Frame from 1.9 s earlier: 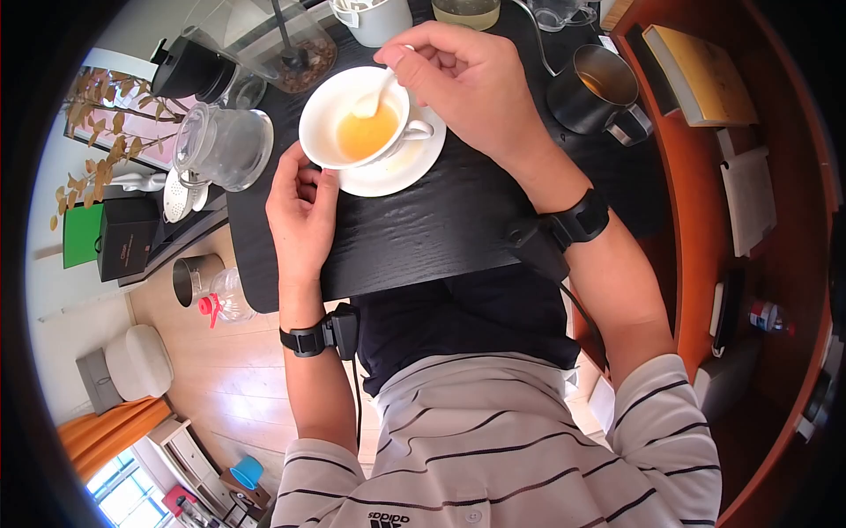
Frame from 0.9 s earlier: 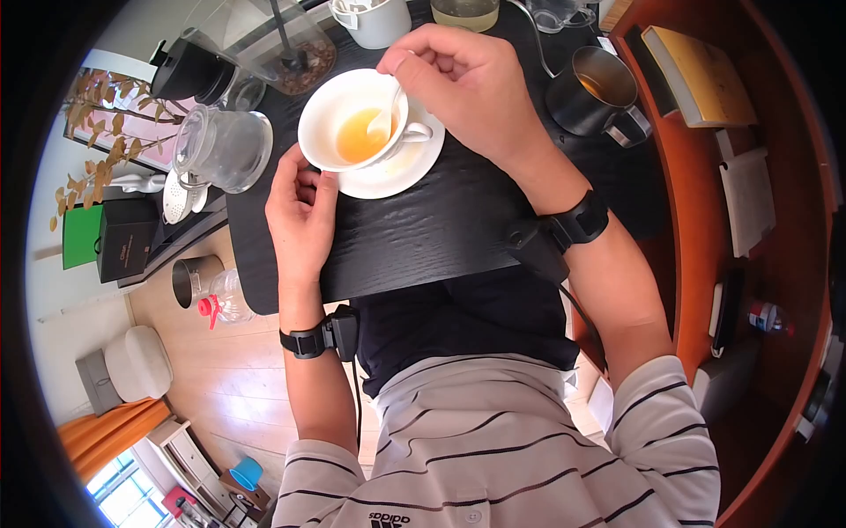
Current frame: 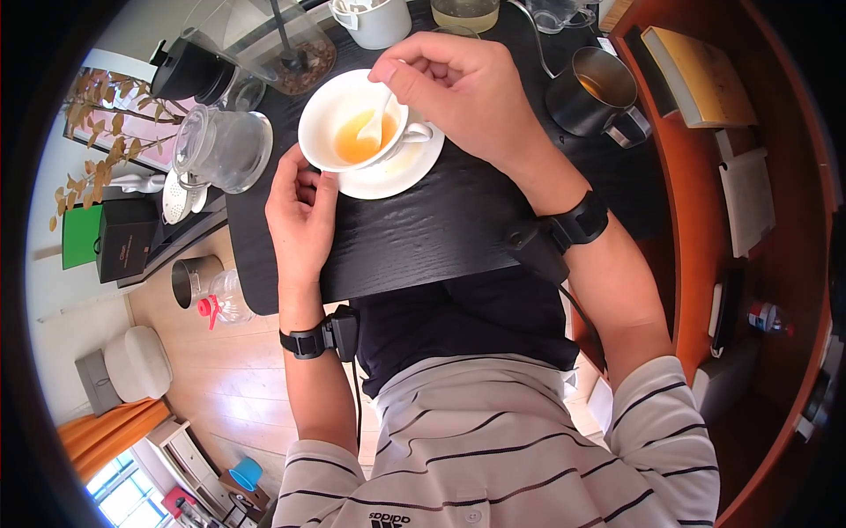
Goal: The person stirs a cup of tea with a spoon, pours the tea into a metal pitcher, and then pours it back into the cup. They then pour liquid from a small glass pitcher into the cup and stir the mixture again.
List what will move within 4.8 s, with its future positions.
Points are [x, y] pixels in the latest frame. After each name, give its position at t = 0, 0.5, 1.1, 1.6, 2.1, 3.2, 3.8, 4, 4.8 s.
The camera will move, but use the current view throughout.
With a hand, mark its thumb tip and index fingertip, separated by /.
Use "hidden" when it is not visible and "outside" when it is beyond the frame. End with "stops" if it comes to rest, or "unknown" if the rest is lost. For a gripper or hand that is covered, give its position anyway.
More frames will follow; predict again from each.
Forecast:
white ceramic spoon: [381, 112] [369, 112] [373, 96] [378, 100] [375, 114] [370, 102] [368, 108] [377, 94] [370, 103]
right hand: [384, 74]/[375, 68] [381, 78]/[372, 72] [387, 72]/[376, 64] [387, 70]/[377, 64] [382, 77]/[375, 71] [368, 87]/[366, 75] [372, 85]/[370, 79] [380, 79]/[375, 70] [382, 83]/[373, 77]

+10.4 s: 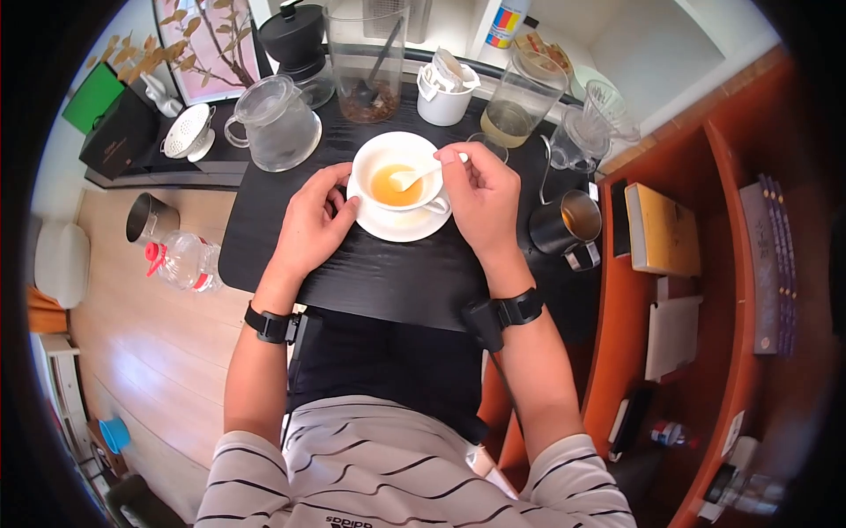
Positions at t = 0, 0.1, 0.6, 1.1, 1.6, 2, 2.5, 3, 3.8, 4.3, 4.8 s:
left hand: [353, 201]/[354, 167] [354, 200]/[353, 167] [353, 202]/[353, 167] [352, 202]/[355, 166] [350, 202]/[349, 159] [347, 194]/[350, 159] [361, 166]/[366, 158] [371, 164]/[370, 161] stops

